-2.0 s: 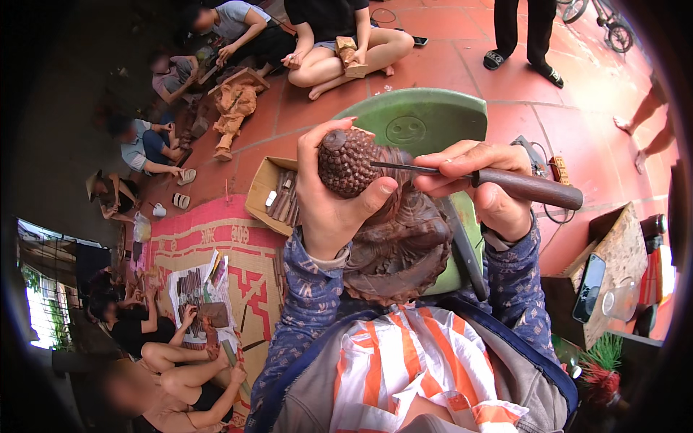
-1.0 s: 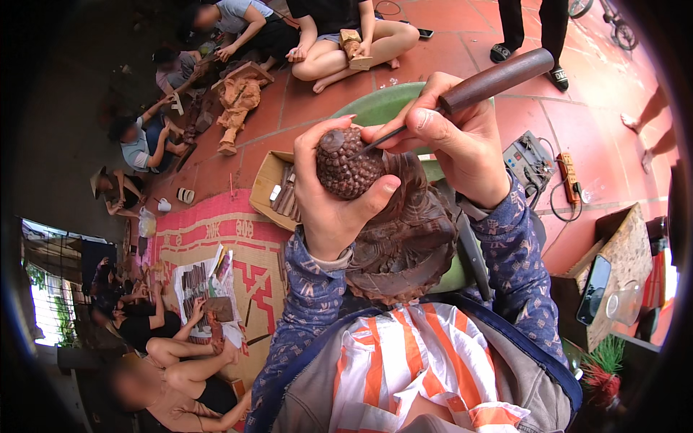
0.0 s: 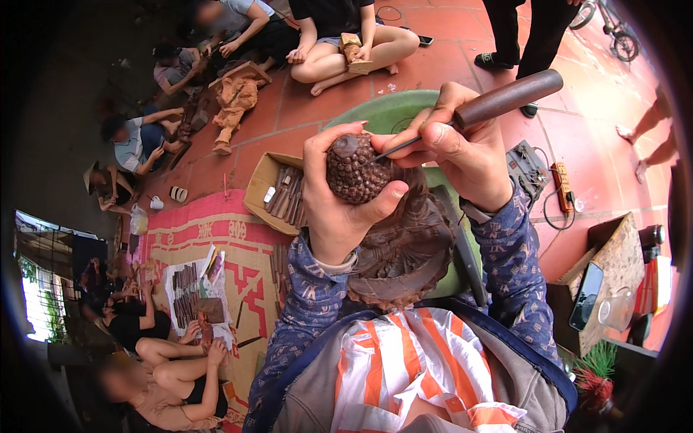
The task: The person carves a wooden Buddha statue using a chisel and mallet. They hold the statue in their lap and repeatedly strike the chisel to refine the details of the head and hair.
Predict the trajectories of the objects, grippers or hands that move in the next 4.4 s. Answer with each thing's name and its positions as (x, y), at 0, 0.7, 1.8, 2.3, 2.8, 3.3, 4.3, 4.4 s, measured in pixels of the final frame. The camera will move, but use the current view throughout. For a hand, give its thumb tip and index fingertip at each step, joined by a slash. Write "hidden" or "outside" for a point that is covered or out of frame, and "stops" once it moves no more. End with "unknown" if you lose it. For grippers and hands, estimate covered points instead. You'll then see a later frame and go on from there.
dark wooden Buddha statue: (394, 225) (393, 227) (390, 227) (390, 227) (389, 228) (385, 229) stops
wooden-handled chisel: (462, 117) (475, 126) (486, 151) (483, 173) (512, 158) (483, 190) (460, 184) (460, 188)
left hand: (411, 185)/(349, 126) (411, 183)/(350, 127) (411, 180)/(354, 126) (410, 175)/(354, 124) (412, 179)/(354, 125) (411, 182)/(357, 121) (426, 184)/(362, 123) (427, 184)/(363, 123)
right hand: (430, 125)/(438, 120) (427, 140)/(448, 134) (423, 159)/(455, 157) (409, 173)/(436, 172) (460, 163)/(466, 160) (428, 178)/(447, 171) (393, 199)/(418, 197) (393, 209)/(418, 205)

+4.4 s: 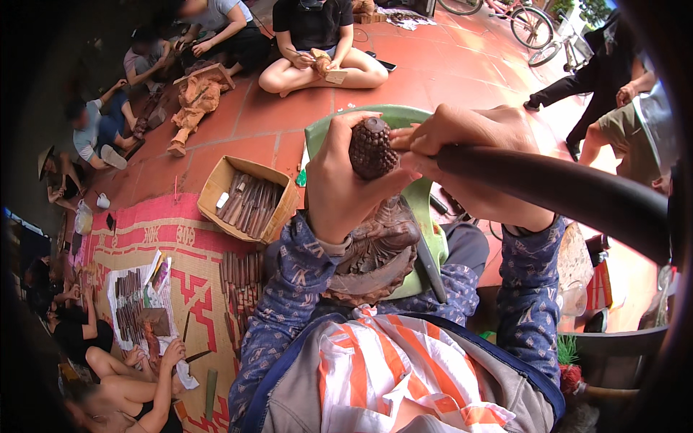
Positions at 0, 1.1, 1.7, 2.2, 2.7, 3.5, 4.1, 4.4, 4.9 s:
wooden-handled chisel: (466, 161) (464, 197) (456, 211) (460, 206) (463, 205) (466, 203) (447, 221) (442, 223) (444, 230)
right hand: (410, 179)/(434, 173) (426, 181)/(443, 174) (417, 195)/(439, 186) (412, 189)/(438, 191) (415, 190)/(439, 186) (428, 185)/(443, 183) (411, 199)/(430, 188) (402, 193)/(422, 191) (401, 193)/(423, 197)

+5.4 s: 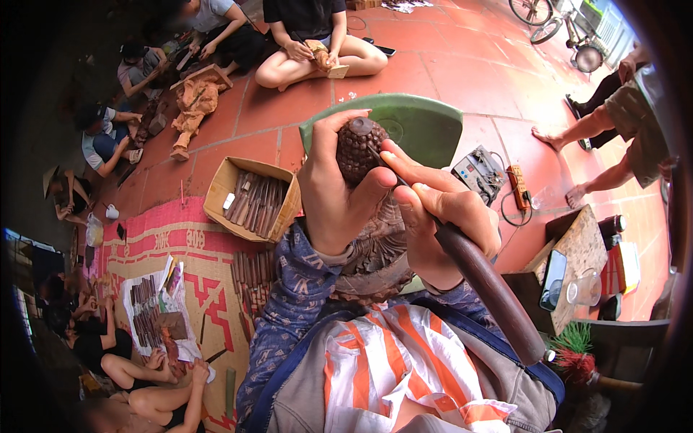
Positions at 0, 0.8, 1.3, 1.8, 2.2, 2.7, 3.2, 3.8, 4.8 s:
dark wooden Buddha statue: (377, 215) (381, 210) (381, 210) (381, 210) (377, 212) (374, 212) (374, 215) (374, 213) (358, 215)
wooden-handled chisel: (449, 235) (497, 217) (456, 256) (418, 246) (399, 247) (389, 245) (403, 245) (402, 244) (461, 326)
left hand: (408, 171)/(353, 111) (388, 225)/(341, 167) (373, 222)/(363, 212) (394, 207)/(317, 84) (396, 205)/(360, 99) (391, 204)/(360, 109) (398, 212)/(361, 108) (396, 209)/(361, 110) (456, 339)/(475, 332)
right hand: (380, 185)/(408, 195) (451, 207)/(460, 208) (456, 283)/(423, 259) (385, 273)/(397, 242) (365, 266)/(387, 240) (359, 257)/(384, 237) (369, 265)/(390, 237) (371, 269)/(388, 237) (420, 272)/(426, 231)

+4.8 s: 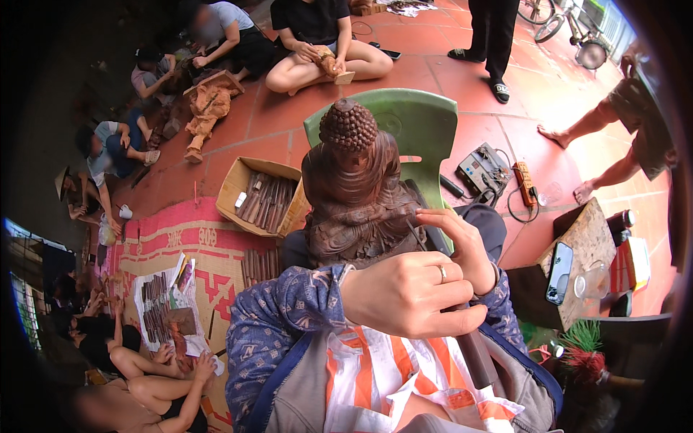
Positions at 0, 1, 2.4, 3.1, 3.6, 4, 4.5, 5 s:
wooden-handled chisel: (455, 303) (394, 230) (385, 223) (379, 240) (391, 245) (390, 250) (382, 246) (385, 260)
dark wooden mallet bar: hidden (471, 212) (434, 312) (449, 336) (459, 335) (487, 355) (491, 368) (507, 376)
left hand: (451, 317)/(469, 308) (417, 277)/(392, 259) (414, 267)/(380, 248) (411, 292)/(377, 258) (427, 290)/(394, 256) (420, 315)/(383, 271) (412, 301)/(379, 261) (413, 292)/(395, 256)
right hand: (418, 256)/(423, 216) (461, 252)/(472, 245) (446, 264)/(468, 277) (456, 276)/(481, 290) (465, 278)/(491, 290) (469, 285)/(498, 291) (466, 316)/(506, 296) (534, 276)/(549, 297)

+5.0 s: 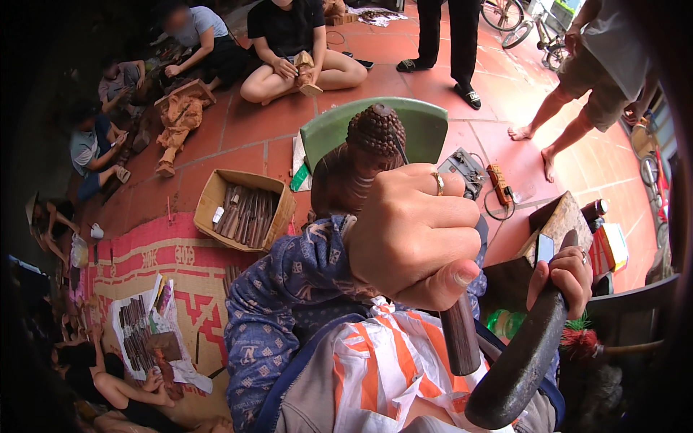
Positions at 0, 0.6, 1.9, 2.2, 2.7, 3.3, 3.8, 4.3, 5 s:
dark wooden Buddha statue: (349, 184) (349, 184) (349, 184) (349, 184) (349, 184) (349, 184) (349, 184) (358, 213) (356, 209)
wooden-handled chisel: (435, 254) (480, 231) (479, 236) (479, 233) (494, 215) (477, 267) (417, 237) (279, 189) (289, 186)
dark wooden mallet bar: (531, 346) (601, 335) (576, 308) (573, 305) (600, 298) (551, 284) (487, 238) (431, 221) (430, 218)
left hand: (481, 274)/(433, 251) (524, 193)/(489, 208) (505, 309)/(489, 238) (504, 308)/(488, 232) (531, 297)/(508, 205) (499, 290)/(486, 247) (445, 256)/(428, 217) (306, 181)/(285, 162) (312, 182)/(293, 161)
right hand: (539, 256)/(554, 272) (570, 246)/(584, 255) (547, 232)/(566, 240) (556, 231)/(572, 238) (563, 227)/(577, 228) (496, 249)/(514, 244) (448, 260)/(458, 258) (413, 244)/(415, 238) (411, 238)/(410, 236)

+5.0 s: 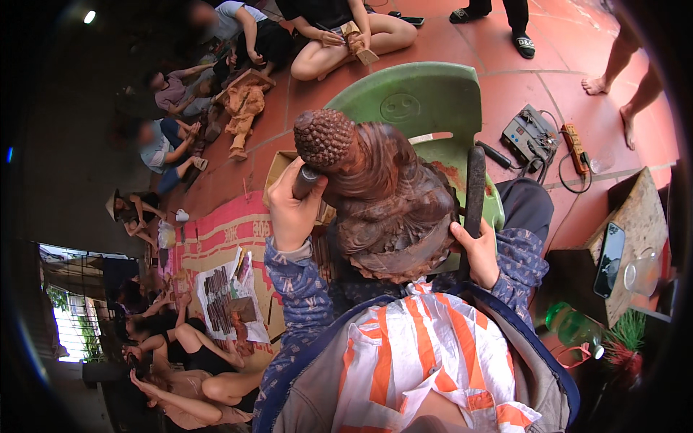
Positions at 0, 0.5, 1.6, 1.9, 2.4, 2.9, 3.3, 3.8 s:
dark wooden Buddha statue: (384, 195) (393, 182) (412, 175) (387, 178) (387, 178) (387, 178) (395, 185) (395, 185)
wooden-handled chisel: (306, 182) (318, 180) (334, 219) (430, 241) (449, 189) (465, 103) (442, 80) (425, 61)
dark wooden mallet bar: (474, 200) (483, 181) (469, 196) (439, 206) (465, 221) stops
left hand: (327, 176)/(309, 156) (338, 173)/(316, 151) (342, 226)/(348, 200) (452, 261)/(449, 219) (386, 221)/(387, 207) (383, 170)/(296, 123) (395, 141)/(327, 96) (394, 137)/(326, 99)
right hand: (454, 222)/(457, 217) (466, 193)/(467, 184) (487, 216)/(491, 188) (479, 267)/(473, 199) (487, 182)/(474, 151) (420, 114)/(422, 118) (405, 92)/(413, 95) (390, 84)/(409, 85)

